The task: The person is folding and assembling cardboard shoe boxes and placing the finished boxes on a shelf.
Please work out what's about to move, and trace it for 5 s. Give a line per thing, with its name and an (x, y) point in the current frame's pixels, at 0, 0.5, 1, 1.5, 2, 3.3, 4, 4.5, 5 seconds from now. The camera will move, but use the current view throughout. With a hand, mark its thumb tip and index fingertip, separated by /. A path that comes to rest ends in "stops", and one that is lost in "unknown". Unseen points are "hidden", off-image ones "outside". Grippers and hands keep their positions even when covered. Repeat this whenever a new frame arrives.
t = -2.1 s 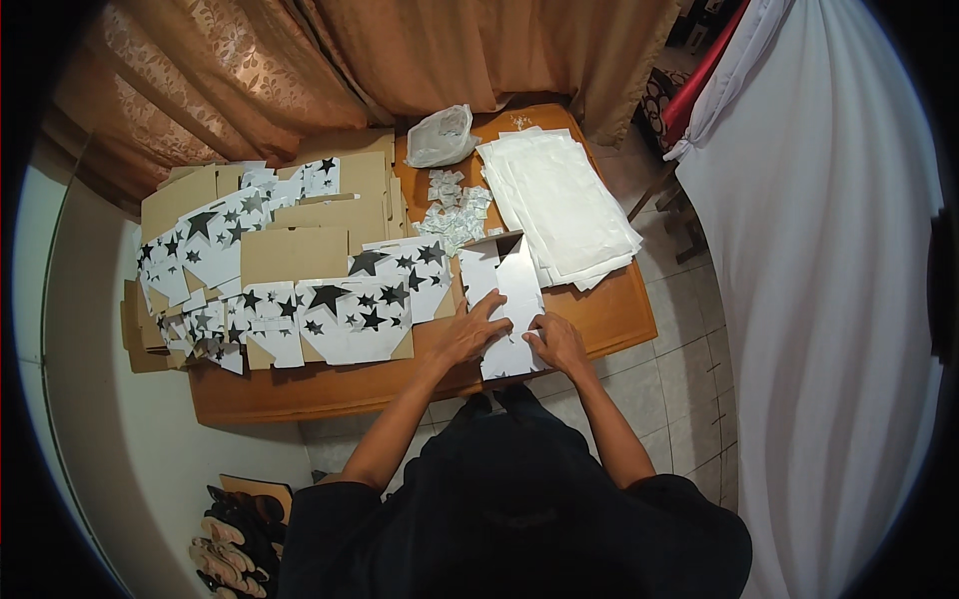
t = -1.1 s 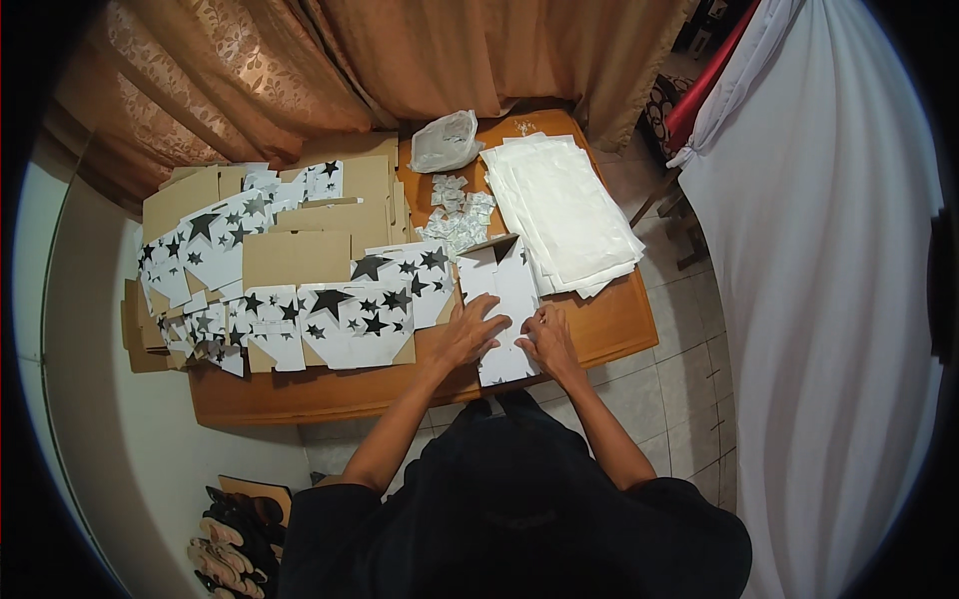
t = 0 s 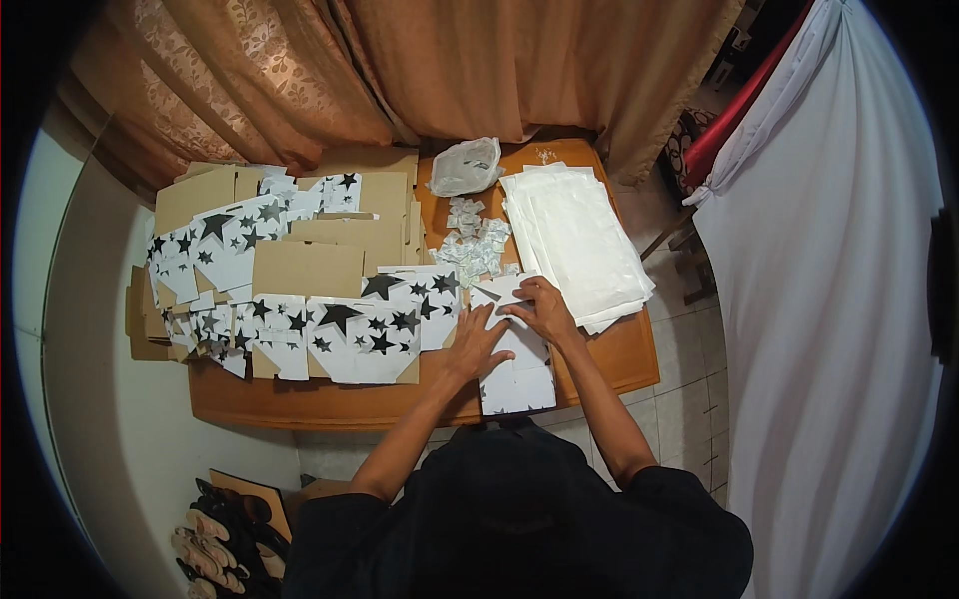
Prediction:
white shoe box with black stars: (512, 344) (514, 345) (514, 345) (514, 345) (512, 345) (489, 247) (486, 299) (492, 321) (498, 328)
left hand: (511, 357)/(508, 323) (512, 360)/(510, 326) (515, 359)/(512, 326) (513, 358)/(513, 321) (521, 360)/(477, 310) (461, 315)/(419, 270) (439, 363)/(414, 331) (449, 380)/(425, 347) (453, 389)/(435, 358)
right hand: (511, 309)/(516, 295) (520, 316)/(525, 304) (518, 317)/(535, 284) (526, 320)/(545, 277) (535, 320)/(548, 312) (547, 297)/(572, 278) (541, 357)/(563, 345) (541, 376)/(558, 340) (542, 379)/(565, 335)

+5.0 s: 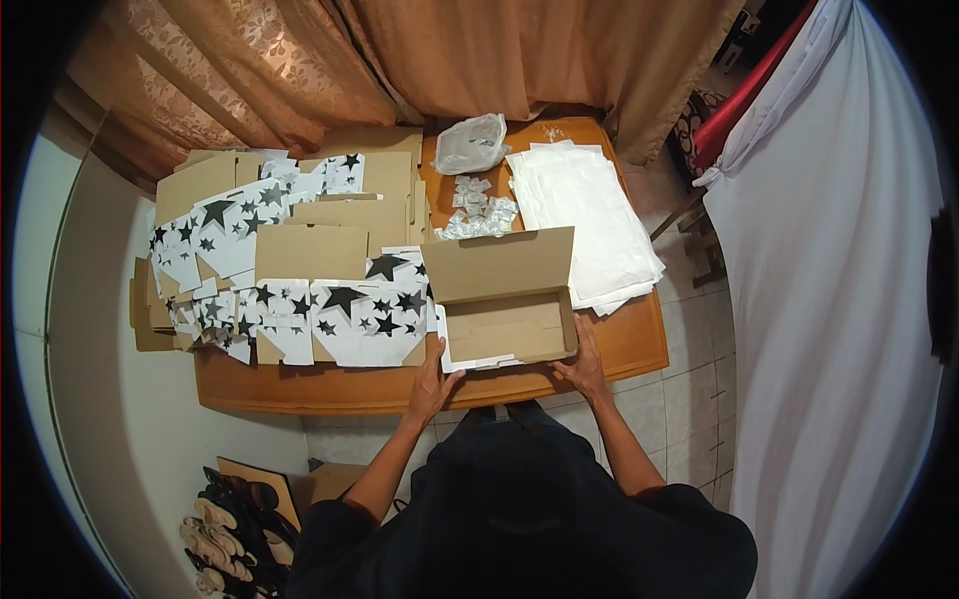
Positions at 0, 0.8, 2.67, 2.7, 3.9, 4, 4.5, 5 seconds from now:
white shoe box with black stars: (505, 310) (501, 310) (485, 317) (484, 317) (487, 296) stops
white tissue paper sheet: (589, 223) (589, 223) (589, 223) (589, 223) (601, 226) (598, 227) (598, 226) (612, 216)
left hand: (460, 373)/(441, 341) (457, 368)/(443, 341) (446, 370)/(430, 345) (448, 367)/(432, 342) (568, 255)/(550, 248) (562, 255)/(545, 246) (560, 253)/(546, 239) (572, 240)/(568, 228)
right hand: (550, 363)/(574, 317) (554, 346)/(566, 320) (547, 350)/(562, 322) (551, 348)/(567, 320) (625, 252)/(629, 236) (623, 245)/(627, 230) (617, 246)/(627, 229) (631, 226)/(631, 222)

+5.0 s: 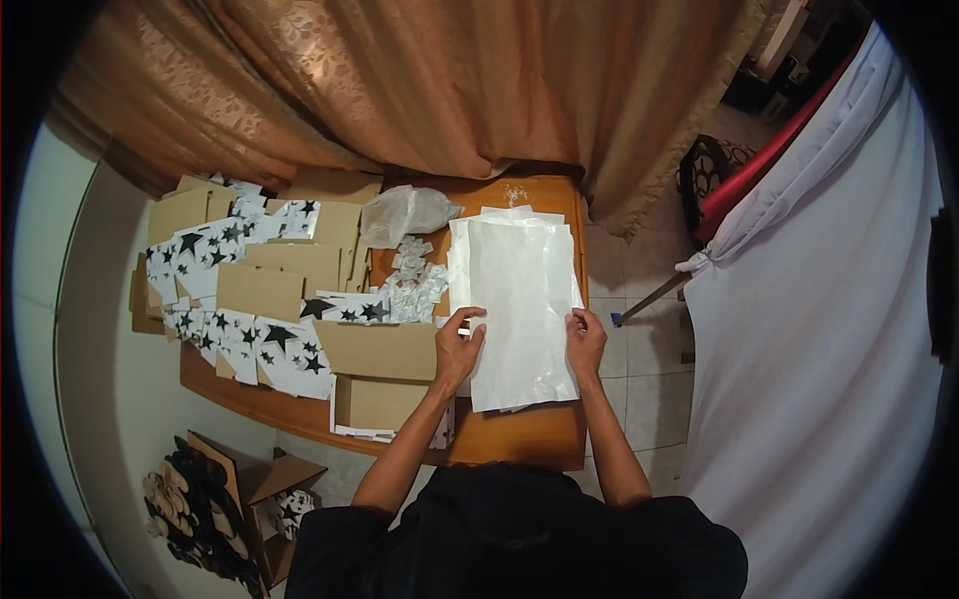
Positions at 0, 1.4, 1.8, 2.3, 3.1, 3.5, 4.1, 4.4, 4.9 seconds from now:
white tissue paper sheet: (521, 316) (356, 413) (386, 401) (391, 405) (407, 401) stops
left hand: (483, 328)/(482, 316) (316, 372)/(318, 368) (333, 367)/(336, 367) (336, 373)/(332, 371) (400, 418)/(397, 383) (403, 422)/(400, 378) (391, 413)/(392, 410) (395, 411)/(395, 408) (404, 414)/(398, 410)
right hand: (570, 316)/(573, 311) (443, 393)/(474, 365) (474, 384)/(481, 386) (474, 387)/(488, 380) (424, 417)/(423, 382) (439, 406)/(437, 381) (418, 417)/(439, 418) stops

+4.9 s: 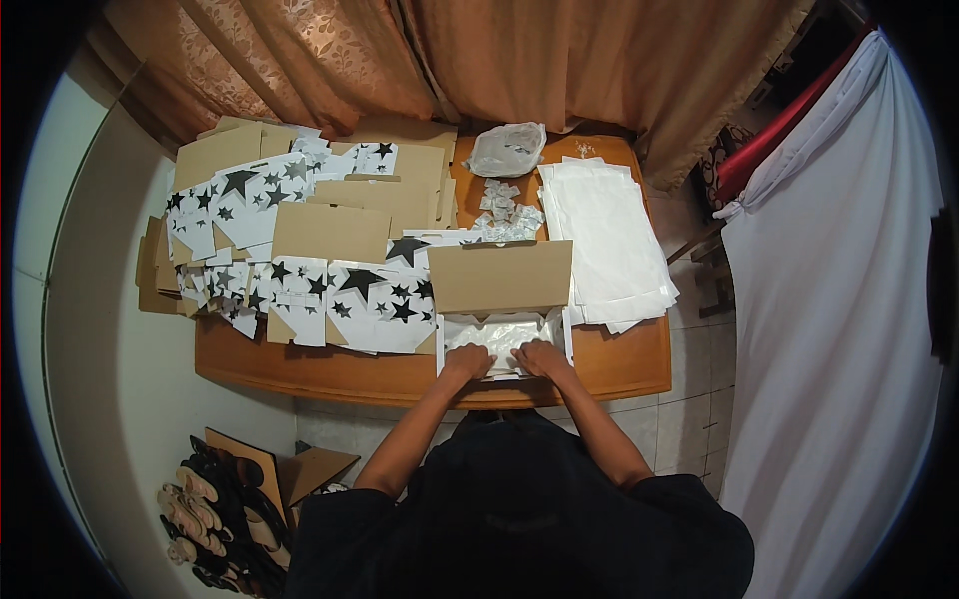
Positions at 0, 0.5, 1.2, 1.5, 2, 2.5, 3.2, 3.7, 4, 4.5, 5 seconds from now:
white shoe box with black stars: (502, 311) (502, 311) (500, 312) (500, 316) (489, 336) stops
small silica gel packet: hidden hidden hidden hidden hidden hidden (528, 239) (516, 248) (515, 253) (527, 230) (504, 350)
left hand: (493, 361)/(480, 361) (479, 369)/(477, 337) (483, 339)/(477, 326) (444, 345)/(431, 329) (445, 384)/(429, 361) (459, 345)/(447, 335) (493, 227)/(487, 227) (506, 251)/(507, 249) (504, 252)/(508, 249) (526, 224)/(519, 225) (499, 355)/(494, 352)
right hand: (508, 357)/(524, 361) (527, 350)/(527, 325) (537, 333)/(545, 313) (560, 341)/(565, 309) (555, 340)/(554, 311) (554, 311)/(556, 286) (530, 244)/(531, 232) (518, 260)/(520, 249) (519, 252)/(521, 244) (535, 228)/(533, 224) (512, 349)/(509, 342)

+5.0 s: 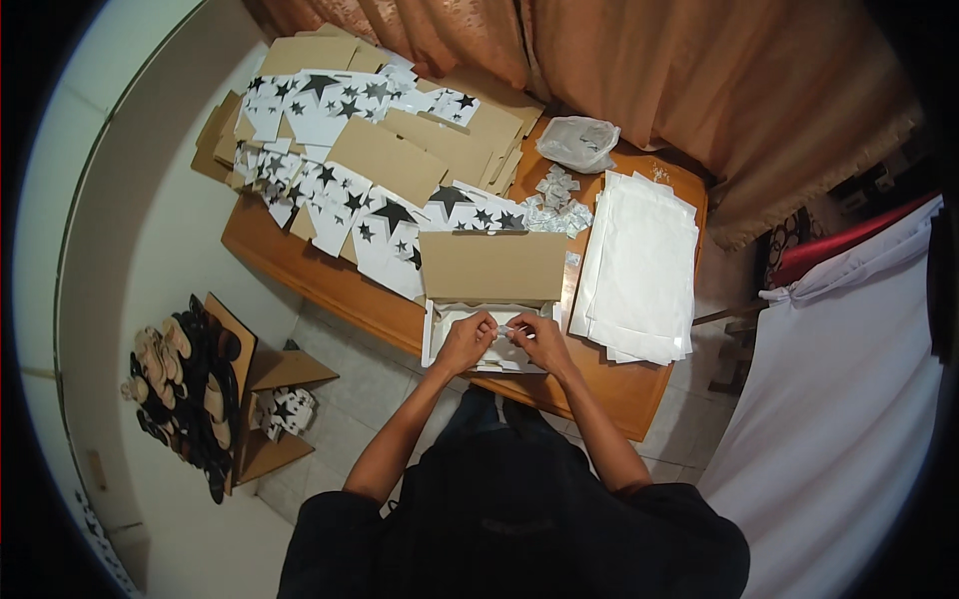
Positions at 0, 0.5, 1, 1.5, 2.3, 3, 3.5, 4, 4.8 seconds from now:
white shoe box with black stars: (491, 299) (491, 299) (491, 304) (498, 308) (505, 319) stops
small silica gel packet: (503, 331) (484, 322) (484, 322) hidden hidden hidden hidden hidden hidden
left hand: (495, 333)/(492, 329) (462, 295)/(460, 288) (471, 249)/(476, 231) (471, 277)/(480, 268) (481, 353)/(491, 332) (479, 350)/(493, 337) (483, 352)/(494, 341) (481, 355)/(494, 343) (492, 354)/(494, 345)
right hand: (509, 333)/(511, 325) (506, 308)/(509, 294) (524, 251)/(520, 230) (545, 281)/(533, 263) (522, 360)/(521, 337) (512, 368)/(514, 354) (515, 371)/(507, 356) (515, 373)/(509, 360) (515, 362)/(510, 351)

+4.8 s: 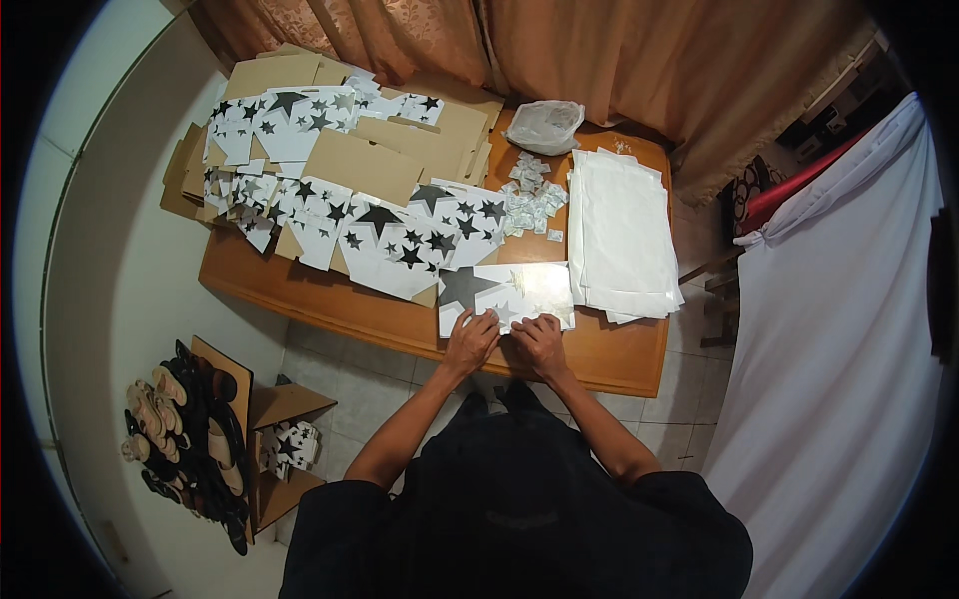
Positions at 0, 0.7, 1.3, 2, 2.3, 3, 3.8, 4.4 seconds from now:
white shoe box with black stars: (505, 299) (506, 298) (493, 300) (461, 374) (356, 459) outside hidden hidden
left hand: (496, 339)/(496, 329) (509, 338)/(505, 324) (572, 348)/(542, 333) (492, 420)/(447, 419) (417, 494)/(367, 503) outside unknown
right hand: (520, 341)/(514, 332) (535, 329)/(532, 316) (553, 277)/(552, 256) (510, 356)/(487, 323) (418, 435)/(380, 405) outside unknown

